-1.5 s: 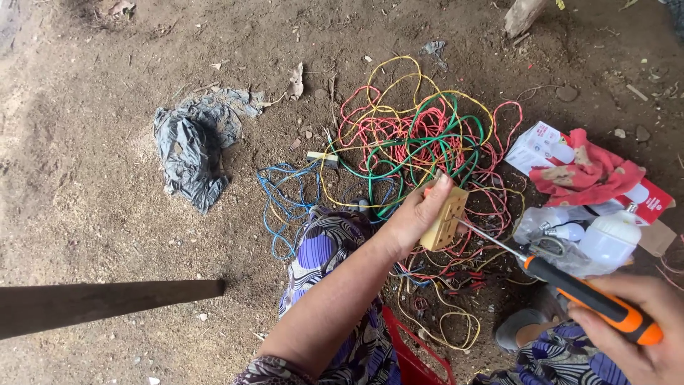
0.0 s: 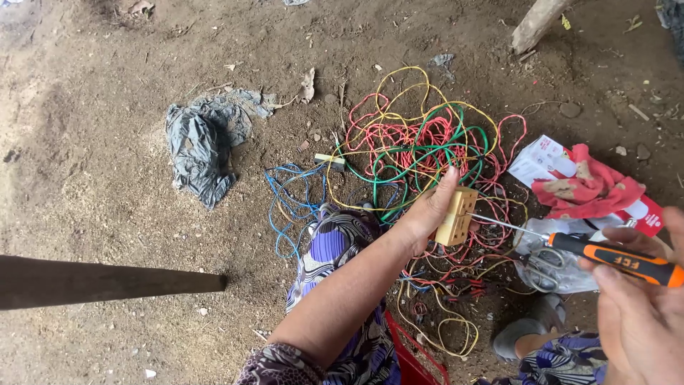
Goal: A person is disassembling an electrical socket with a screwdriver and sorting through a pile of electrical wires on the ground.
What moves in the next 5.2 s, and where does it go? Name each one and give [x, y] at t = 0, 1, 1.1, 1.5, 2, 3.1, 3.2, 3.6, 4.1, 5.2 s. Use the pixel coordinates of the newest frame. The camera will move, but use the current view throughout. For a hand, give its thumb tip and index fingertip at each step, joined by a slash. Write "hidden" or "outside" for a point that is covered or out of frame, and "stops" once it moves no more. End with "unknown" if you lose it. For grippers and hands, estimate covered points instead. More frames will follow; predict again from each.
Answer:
orange and black screwdriver: [593, 251] [593, 253] [594, 252] [589, 253] [590, 254] [597, 252] [599, 251] [603, 250] [612, 255] [512, 244]
orange socket body: [450, 216] [452, 217] [453, 217] [450, 216] [454, 217] [453, 219] [454, 220] [456, 220] [458, 220] [476, 222]
yellow socket faceplate: [462, 217] [465, 219] [465, 218] [463, 217] [466, 220] [466, 221] [467, 221] [469, 221] [471, 223] [486, 223]
left hand: [453, 168]/[474, 200] [452, 169]/[478, 202] [453, 169]/[477, 204] [450, 171]/[471, 203] [454, 172]/[475, 203] [453, 171]/[477, 206] [453, 171]/[478, 206] [454, 171]/[479, 202] [451, 170]/[483, 202] [443, 174]/[496, 193]
right hand: [606, 267]/[656, 219] [612, 268]/[637, 229] [625, 255]/[633, 237] [597, 265]/[651, 237] [611, 273]/[623, 253] [605, 273]/[648, 244] [611, 264]/[649, 241] [613, 265]/[667, 238] [634, 273]/[683, 242] [474, 248]/[515, 230]

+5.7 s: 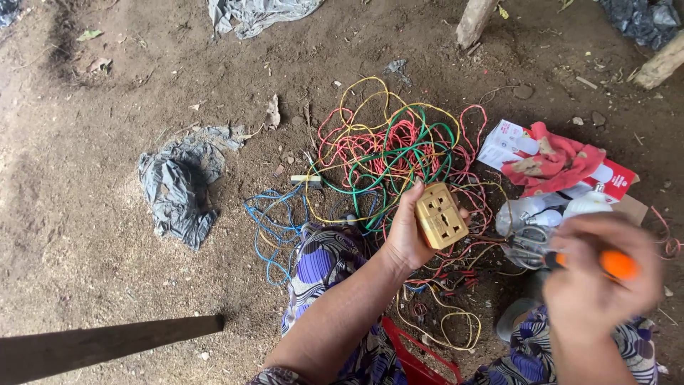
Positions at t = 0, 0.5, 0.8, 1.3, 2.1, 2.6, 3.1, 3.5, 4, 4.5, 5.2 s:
orange and black screwdriver: [604, 262] [605, 255] [589, 249] [576, 245] [567, 239] [559, 238] [562, 233] [560, 231] [565, 221] stops
left hand: [422, 184]/[446, 191] [433, 189]/[454, 193] [435, 193]/[457, 196] [431, 192]/[454, 196] [434, 187]/[449, 194] stops
right hand: [567, 243]/[579, 225] outside/[649, 239] [656, 251]/[637, 231] [636, 246]/[620, 224] [569, 241]/[621, 219] [566, 253]/[600, 236] [602, 234]/[609, 217] [590, 246]/[598, 232] [591, 234]/[641, 207] [582, 224]/[591, 205] [590, 218]/[613, 197]

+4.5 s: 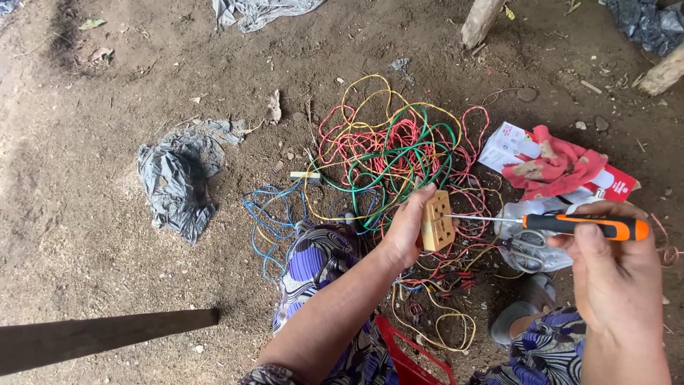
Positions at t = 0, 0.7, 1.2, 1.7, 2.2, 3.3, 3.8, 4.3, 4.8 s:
orange and black screwdriver: [564, 224] [562, 223] [562, 227] [559, 222] [562, 228] [577, 237] [482, 245] [469, 241] [486, 242]
orange socket body: [432, 220] [432, 219] [430, 219] [428, 220] [429, 221] [430, 221] [435, 228] [437, 232] [440, 231]
left hand: [431, 185]/[443, 196] [431, 185]/[441, 196] [429, 182]/[441, 195] [426, 183]/[441, 196] [426, 183]/[442, 196] [427, 183]/[445, 199] [434, 191]/[441, 205] [442, 194]/[452, 210] [439, 192]/[457, 209]
right hand: [581, 230]/[590, 211] [589, 225]/[613, 204] [579, 236]/[616, 209] [566, 245]/[618, 201] [574, 249]/[620, 195] [605, 254]/[637, 229] [454, 229]/[459, 222] [456, 226]/[459, 224] [466, 228]/[465, 220]

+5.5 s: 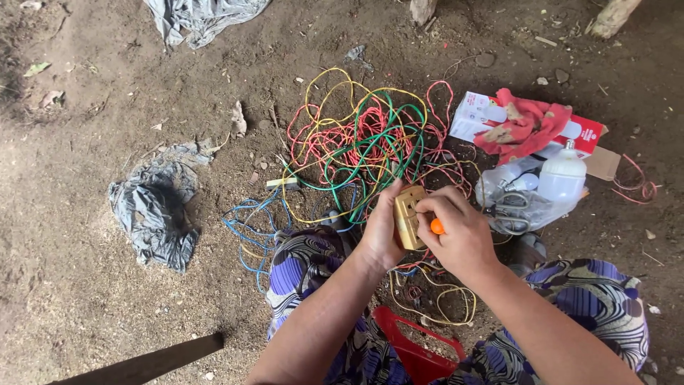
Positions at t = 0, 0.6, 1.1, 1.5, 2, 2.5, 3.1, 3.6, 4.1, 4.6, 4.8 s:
orange and black screwdriver: [437, 226] [424, 341] [443, 353] [435, 366] [438, 356] [441, 344] hidden hidden hidden hidden hidden
orange socket body: [406, 218] [398, 335] [410, 347] [401, 347] [426, 334] [407, 331] [427, 321] [437, 301] [431, 301] [411, 314] [405, 315]
yellow socket faceplate: [414, 213] [403, 326] [416, 342] [408, 345] [431, 336] [412, 326] [431, 322] [441, 304] [435, 300] [416, 313] [410, 314]
left hand: [400, 182]/[421, 192] [394, 298]/[414, 313] [409, 314]/[413, 321] [401, 317]/[405, 322] [421, 309]/[431, 309] [405, 300]/[421, 303] [413, 291]/[438, 303] [428, 279]/[443, 307] [426, 275]/[442, 298] [397, 289]/[425, 297] [392, 288]/[416, 298]
right hand: [420, 211]/[420, 210] [411, 332]/[409, 329] [429, 347]/[419, 350] [422, 363]/[411, 354] [439, 334]/[434, 336] [417, 334]/[407, 312] [432, 321]/[436, 319] [440, 325]/[441, 316] [440, 324]/[431, 309] [429, 336]/[424, 316] [423, 321]/[420, 313]

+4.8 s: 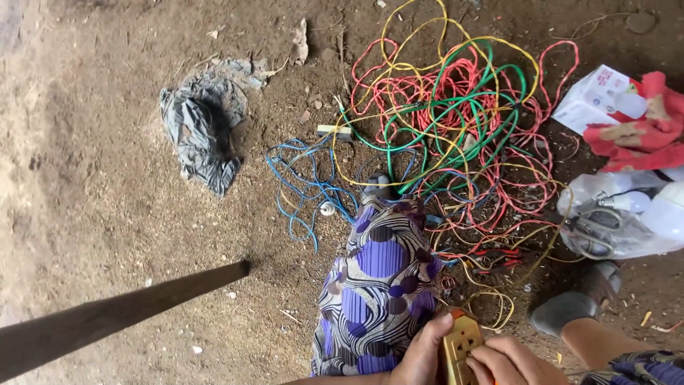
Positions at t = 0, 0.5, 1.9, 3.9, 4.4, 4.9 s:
orange and black screwdriver: hidden hidden [501, 366] [663, 292] [668, 296] [674, 257]
orange socket body: [456, 344] [460, 343] [448, 338] hidden hidden [448, 230]
yellow socket faceplate: [463, 346] [472, 340] [459, 343] [619, 234] [624, 236] [625, 239]
left hand: [451, 313]/[477, 333] [451, 306]/[467, 323] [431, 312]/[460, 311] unknown
right hand: [475, 356]/[473, 346] [488, 357]/[477, 345] [466, 353]/[469, 340] [632, 231]/[640, 238] [643, 235]/[650, 235] [671, 244]/[672, 237]

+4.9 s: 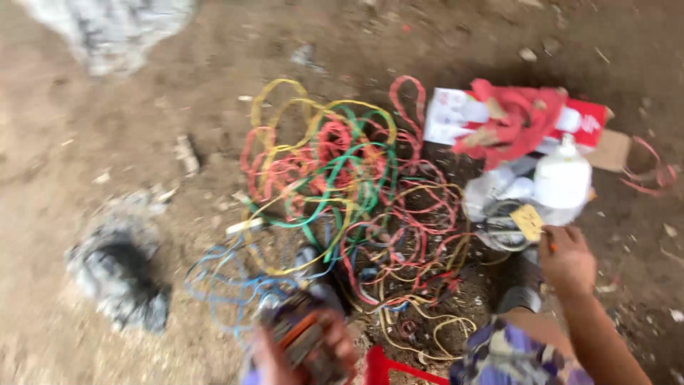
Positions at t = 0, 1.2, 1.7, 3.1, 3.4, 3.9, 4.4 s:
orange and black screwdriver: [552, 247] outside outside outside outside outside outside
orange socket body: [305, 344] outside outside outside outside [301, 360] outside
left hand: [254, 330]/[327, 318] outside/[284, 358] outside/[288, 369] outside outside [285, 380]/[294, 363] outside/[294, 377]
right hand: [544, 237]/[544, 229] outside outside [348, 383]/outside outside outside outside

